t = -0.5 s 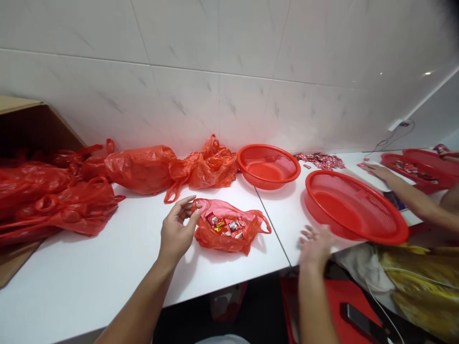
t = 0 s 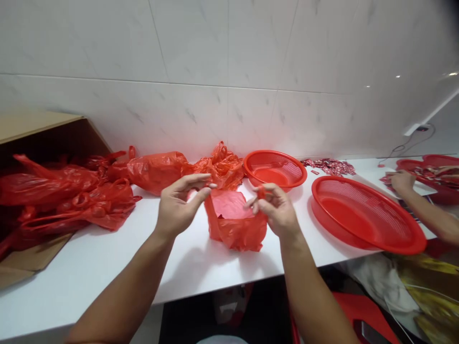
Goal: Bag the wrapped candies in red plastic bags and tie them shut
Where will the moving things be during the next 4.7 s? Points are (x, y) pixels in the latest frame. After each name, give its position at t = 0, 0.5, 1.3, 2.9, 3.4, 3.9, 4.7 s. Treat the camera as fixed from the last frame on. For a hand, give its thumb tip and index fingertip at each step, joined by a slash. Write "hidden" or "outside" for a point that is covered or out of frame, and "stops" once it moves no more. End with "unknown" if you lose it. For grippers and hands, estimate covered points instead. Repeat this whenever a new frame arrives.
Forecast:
red plastic bag: (237, 222) (236, 247) (226, 245) (62, 230) stops
red plastic bag: (196, 168) (196, 168) (196, 168) (196, 168) (196, 175) (200, 218) (238, 220)
left hand: (213, 190)/(212, 177) (230, 205)/(233, 200) (231, 212)/(234, 224) (155, 194)/(130, 178) (195, 191)/(189, 186) (196, 230)/(195, 231) (214, 232)/(226, 217)
right hand: (256, 204)/(255, 192) (235, 199)/(237, 216) (236, 222)/(224, 220) (259, 246)/(257, 251) (261, 244)/(258, 250) (244, 252)/(244, 239) (277, 226)/(274, 220)

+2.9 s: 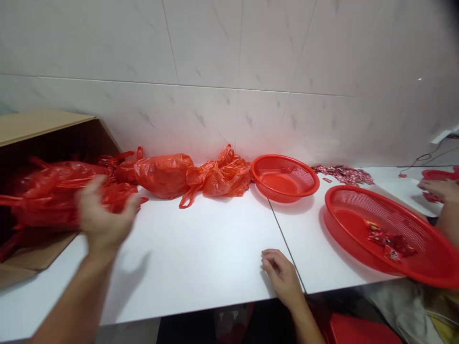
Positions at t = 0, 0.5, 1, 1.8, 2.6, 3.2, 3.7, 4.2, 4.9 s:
large red plastic colander: (391, 236) (391, 236) (391, 236) (391, 236) (391, 236) (391, 236) (391, 236) (386, 230) (328, 194)
red plastic bag: (196, 181) (201, 179) (203, 226) (244, 233) (231, 248) (237, 261) (241, 263) (250, 259) (250, 260)
batch of wrapped candies: (389, 241) (389, 241) (389, 241) (389, 241) (389, 241) (389, 241) (389, 241) (389, 241) (341, 203)
left hand: (158, 200)/(134, 182) (200, 196)/(194, 189) (199, 238)/(198, 239) (217, 244)/(231, 228) (186, 239)/(198, 242) (224, 262)/(230, 243) (222, 265)/(240, 239) (226, 265)/(242, 236) (224, 263)/(244, 236)
right hand: (266, 262)/(263, 267) (268, 260)/(265, 266) (249, 268)/(249, 253) (286, 242)/(283, 234) unknown

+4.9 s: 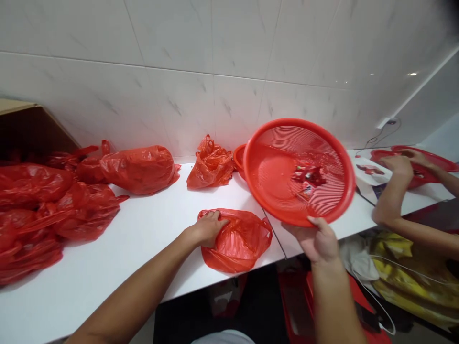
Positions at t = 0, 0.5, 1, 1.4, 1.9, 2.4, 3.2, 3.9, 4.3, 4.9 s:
large red plastic colander: (299, 173) (240, 173) (250, 169) (289, 152) (340, 199) stops
red plastic bag: (237, 241) (236, 236) (236, 231) (234, 228) (236, 225) (234, 225) (241, 229) (230, 229) (227, 234) (221, 242)
batch of wrapped candies: (308, 178) (233, 210) (242, 196) (224, 225) (224, 225) (224, 225) hidden hidden hidden hidden
right hand: (307, 217)/(302, 207) (261, 217)/(258, 219) (270, 214)/(268, 209) (288, 208)/(287, 205) (335, 212)/(326, 211) (265, 211)/(273, 221) (275, 218)/(274, 223) (214, 223)/(227, 176) (213, 196)/(222, 214) (224, 215)/(214, 214)

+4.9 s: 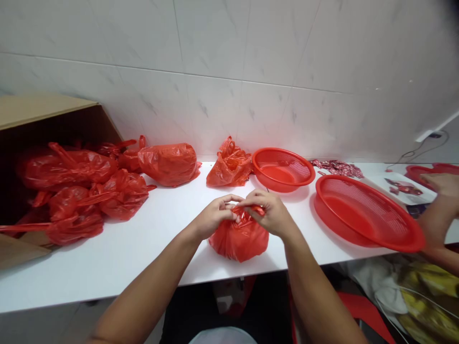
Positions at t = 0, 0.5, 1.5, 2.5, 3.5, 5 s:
red plastic bag: (239, 235) (232, 235) (103, 183) (87, 167) stops
red plastic bag: hidden hidden (230, 151) (240, 150) (234, 36) (259, 226)
left hand: (240, 214)/(248, 202) (222, 207)/(221, 209) (120, 192)/(115, 194) (231, 124)/(228, 130) (155, 65)/(165, 66) (249, 235)/(249, 226)
right hand: (246, 209)/(237, 207) (254, 220)/(249, 214) (257, 226)/(253, 227) (231, 205)/(239, 183) (219, 174)/(224, 166) (282, 217)/(274, 204)

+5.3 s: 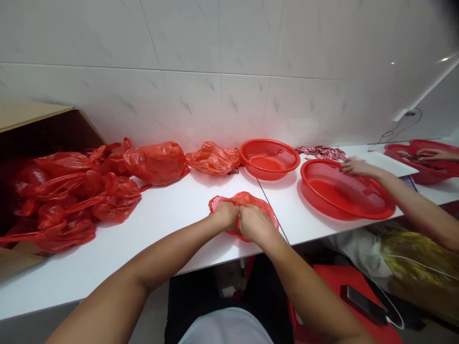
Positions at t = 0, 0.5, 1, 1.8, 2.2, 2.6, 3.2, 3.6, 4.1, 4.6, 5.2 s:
large red plastic colander: (346, 190) (346, 190) (342, 186) (260, 172) (240, 147) (229, 151) (352, 179) (348, 189) (334, 186) stops
red plastic bag: (244, 210) (242, 220) (249, 212) (236, 225) (226, 209) (222, 212) (223, 207) (222, 204) (224, 200) (214, 197) (219, 217)
batch of wrapped candies: hidden (316, 185) (316, 185) (245, 190) (237, 172) (219, 205) (219, 205) (219, 205) (221, 205) hidden hidden
left hand: (239, 230)/(239, 219) (237, 237)/(234, 222) (245, 223)/(247, 226) (216, 222)/(218, 209) (205, 203)/(210, 189) (206, 200)/(210, 187) (192, 201)/(187, 196) (195, 195)/(191, 188) (192, 193)/(189, 189) (201, 178)/(200, 175) (213, 193)/(212, 192)

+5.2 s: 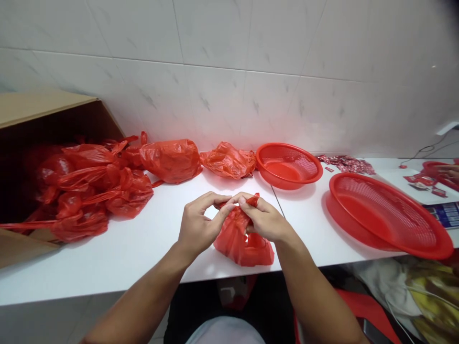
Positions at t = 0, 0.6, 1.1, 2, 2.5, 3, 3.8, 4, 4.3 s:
red plastic bag: (242, 239) (247, 244) (235, 241) (212, 239) (42, 158) (48, 165) stops
bunch of empty red plastic bags: (228, 161) (228, 161) (228, 161) (228, 161) (228, 161) (232, 158) (211, 200) (211, 200) (206, 202)
left hand: (233, 205)/(232, 202) (242, 227)/(247, 212) (224, 209)/(223, 216) (213, 239)/(218, 229) (115, 177)/(76, 159) (229, 180)/(234, 172) (201, 239)/(197, 221) (209, 238)/(208, 218) (210, 242)/(205, 219)
right hand: (237, 196)/(227, 209) (251, 222)/(244, 221) (257, 222)/(250, 216) (210, 236)/(204, 240) (255, 230)/(250, 229) (257, 231)/(252, 236) (252, 224)/(251, 221) (245, 217)/(244, 210) (215, 213)/(230, 190)

